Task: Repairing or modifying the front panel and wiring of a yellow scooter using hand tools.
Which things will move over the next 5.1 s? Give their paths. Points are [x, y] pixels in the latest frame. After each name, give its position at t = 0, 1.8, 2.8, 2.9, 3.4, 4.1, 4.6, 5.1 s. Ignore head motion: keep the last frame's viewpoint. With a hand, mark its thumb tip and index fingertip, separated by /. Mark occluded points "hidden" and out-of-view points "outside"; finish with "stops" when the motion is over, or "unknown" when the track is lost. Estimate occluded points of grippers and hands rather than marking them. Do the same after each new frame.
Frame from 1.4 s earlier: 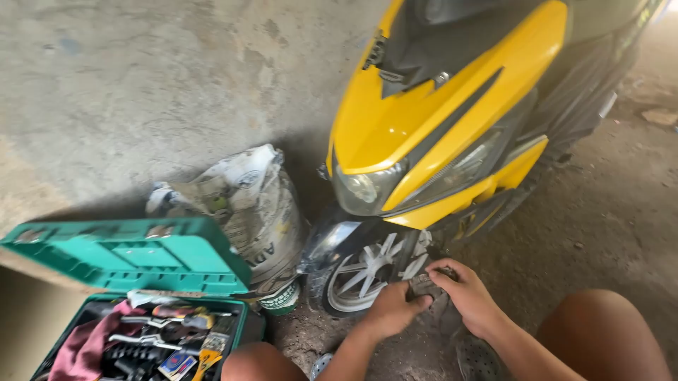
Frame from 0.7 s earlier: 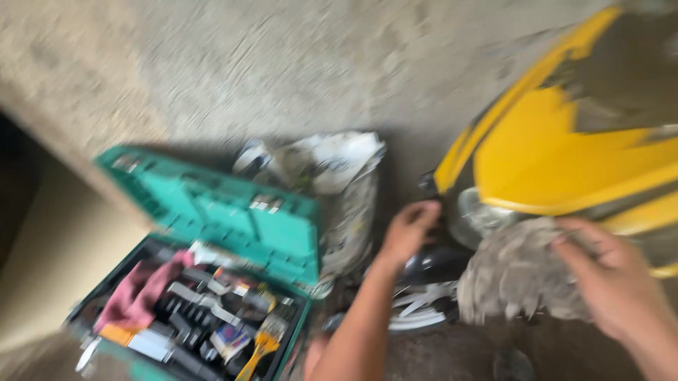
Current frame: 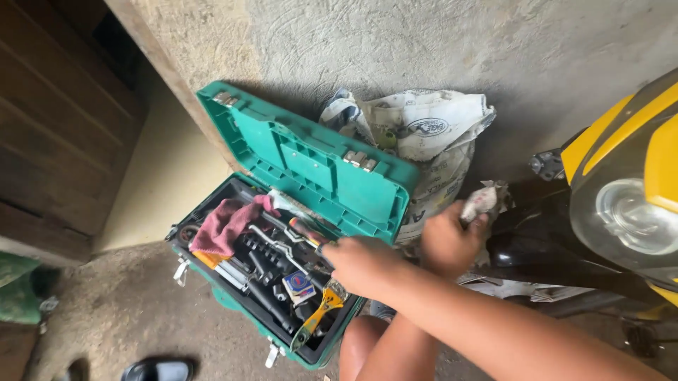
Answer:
dirty grey rag: [483, 206] [319, 221] stops
yellow and black screwdriver: [318, 247] outside hidden hidden [540, 162] [568, 191] [564, 200] hidden
small auxiliary light with metal bracket: [548, 165] [548, 165] [548, 165] [548, 165] [555, 166] [563, 167] [576, 173] [579, 173]
scooter front wheel with black fender: [540, 277] [520, 278] [541, 300] [539, 276] stops
left hand: [484, 214]/[469, 209] [503, 222]/[480, 198] [558, 252]/[503, 247] [561, 227]/[520, 222] [534, 162]/[540, 149] [563, 200]/[572, 186] [569, 185]/[574, 179] [574, 187]/[579, 181]
right hand: [335, 277]/[336, 260] outside outside outside [556, 143]/[552, 138] [565, 166]/[549, 154] [579, 160]/[573, 154] [579, 155]/[575, 154]

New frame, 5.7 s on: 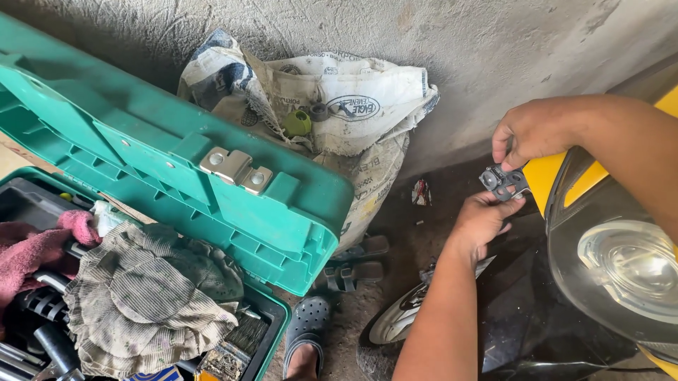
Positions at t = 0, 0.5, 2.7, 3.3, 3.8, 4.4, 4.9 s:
yellow and black screwdriver: hidden [517, 198] hidden [492, 221] [500, 223] hidden hidden
small auxiliary light with metal bracket: [503, 182] [494, 171] [491, 179] stops
scooter front wheel with black fender: [482, 307] [482, 307] hidden hidden [436, 321] stops
left hand: [521, 201]/[518, 194] [522, 209]/[525, 198] [494, 207]/[492, 191] [495, 230]/[492, 207] [494, 233]/[501, 221] [520, 215]/[516, 211] [520, 205]/[514, 199]
right hand: [506, 173]/[499, 161] [499, 187]/[485, 165] unknown

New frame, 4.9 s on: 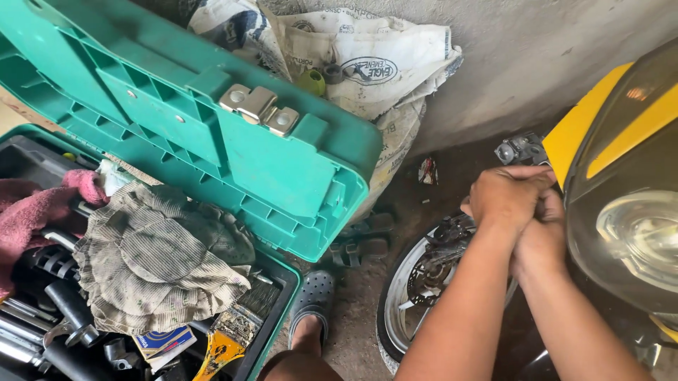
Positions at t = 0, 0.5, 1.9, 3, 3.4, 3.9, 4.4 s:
small auxiliary light with metal bracket: [522, 151] [522, 151] [523, 144] [519, 141] [505, 149] [511, 143] [510, 144]
left hand: [549, 178]/[543, 172] [551, 176]/[549, 173] [551, 181]/[540, 172] [524, 171]/[529, 161] [515, 172]/[514, 162] [523, 171]/[520, 161] [526, 173]/[521, 160]
right hand: [506, 193]/[521, 183] [529, 190]/[516, 185] [524, 191]/[514, 185] [498, 186]/[478, 177] [471, 200]/[472, 188] [510, 188]/[498, 176] [508, 188]/[494, 179]

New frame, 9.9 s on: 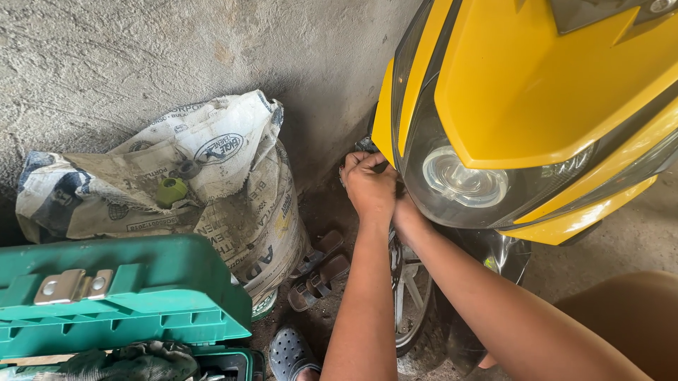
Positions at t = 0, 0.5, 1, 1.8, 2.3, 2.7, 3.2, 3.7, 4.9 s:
yellow and black screwdriver: hidden hidden hidden hidden hidden [394, 201] [404, 224] [378, 209] [401, 230]
small auxiliary light with metal bracket: [366, 145] [365, 146] [365, 146] [363, 150] [373, 160] [378, 177] [389, 208] [361, 202] [385, 215]
left hand: [394, 168]/[386, 158] [394, 166]/[387, 158] [394, 165]/[386, 158] [388, 171]/[384, 162] [387, 175]/[381, 169] [384, 196]/[381, 188] [374, 199]/[372, 197] [346, 181]/[355, 181] [366, 188]/[374, 193]
right hand: [384, 189]/[381, 181] [385, 190]/[382, 182] [388, 176]/[376, 177] [394, 160]/[370, 165] [395, 166]/[382, 167] [396, 182]/[387, 172] [414, 191]/[396, 196] [367, 197]/[367, 185] [396, 199]/[394, 195]

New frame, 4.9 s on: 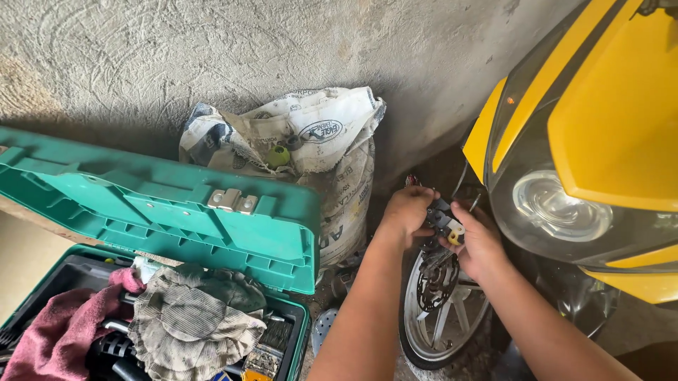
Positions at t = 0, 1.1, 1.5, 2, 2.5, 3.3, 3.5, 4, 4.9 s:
dirty grey rag: [196, 322] [196, 322] [196, 322] [196, 322] [196, 322] [196, 322] [196, 322] [196, 322] [292, 274]
yellow and black screwdriver: [454, 235] [450, 238] [444, 240] [453, 237] [455, 237] [354, 290] [288, 322] outside outside
small auxiliary light with metal bracket: [442, 218] [445, 222] [443, 225] [441, 210] [439, 209] [466, 228] [464, 233] [467, 224] [470, 211]
left hand: [430, 190]/[436, 196] [439, 198]/[444, 200] [444, 201]/[447, 201] [400, 188]/[403, 205] [419, 189]/[425, 207] [461, 216]/[440, 198] [473, 208]/[437, 230] [467, 189]/[441, 203] [427, 180]/[405, 196]
right hand: [456, 206]/[453, 202] [455, 219]/[453, 215] [448, 221]/[453, 216] [461, 221]/[454, 216] [464, 219]/[457, 215] [362, 308]/[336, 282] [290, 340]/[276, 317] outside [309, 350]/[289, 281]

